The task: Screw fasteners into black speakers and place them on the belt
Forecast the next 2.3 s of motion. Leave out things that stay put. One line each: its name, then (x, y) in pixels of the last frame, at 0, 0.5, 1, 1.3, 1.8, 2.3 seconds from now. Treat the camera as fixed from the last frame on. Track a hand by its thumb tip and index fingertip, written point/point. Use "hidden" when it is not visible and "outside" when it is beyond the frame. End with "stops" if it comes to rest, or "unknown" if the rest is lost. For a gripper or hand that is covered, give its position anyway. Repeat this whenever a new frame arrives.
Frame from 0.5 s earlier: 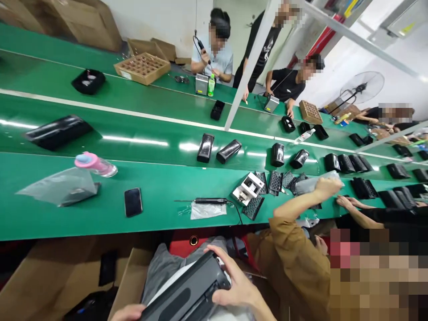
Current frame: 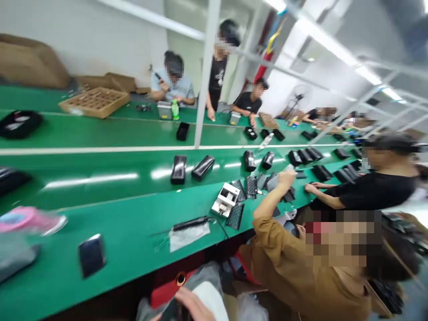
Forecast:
black speaker: (175, 312) outside outside outside outside (160, 303)
right hand: outside/(171, 292) outside/(178, 282) outside/(174, 288) outside/(173, 283) outside/(168, 289) (179, 300)/(185, 261)

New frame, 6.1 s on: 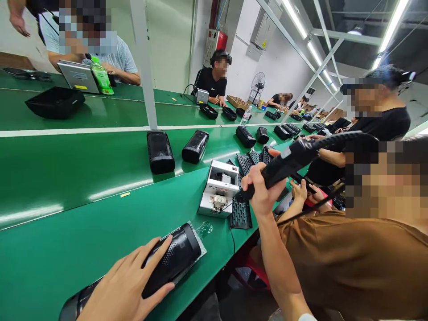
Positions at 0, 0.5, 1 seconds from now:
black speaker: (137, 278) (119, 281) (109, 285)
black electric screwdriver: (288, 163) (261, 169) (237, 153)
left hand: (163, 270)/(169, 236) (168, 287)/(178, 256) (170, 285)/(179, 257)
right hand: (254, 164)/(268, 155) (232, 173)/(244, 161) (199, 170)/(215, 148)

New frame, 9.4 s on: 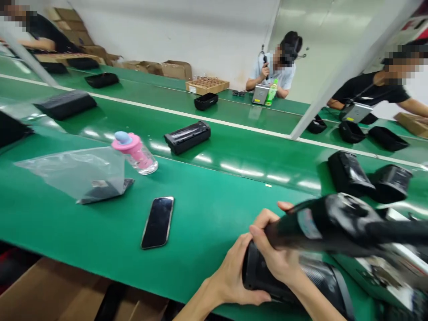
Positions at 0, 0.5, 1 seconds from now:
black speaker: (298, 278) (278, 266) (262, 257)
black electric screwdriver: (314, 227) hidden outside
right hand: (247, 222)/(258, 215) outside outside

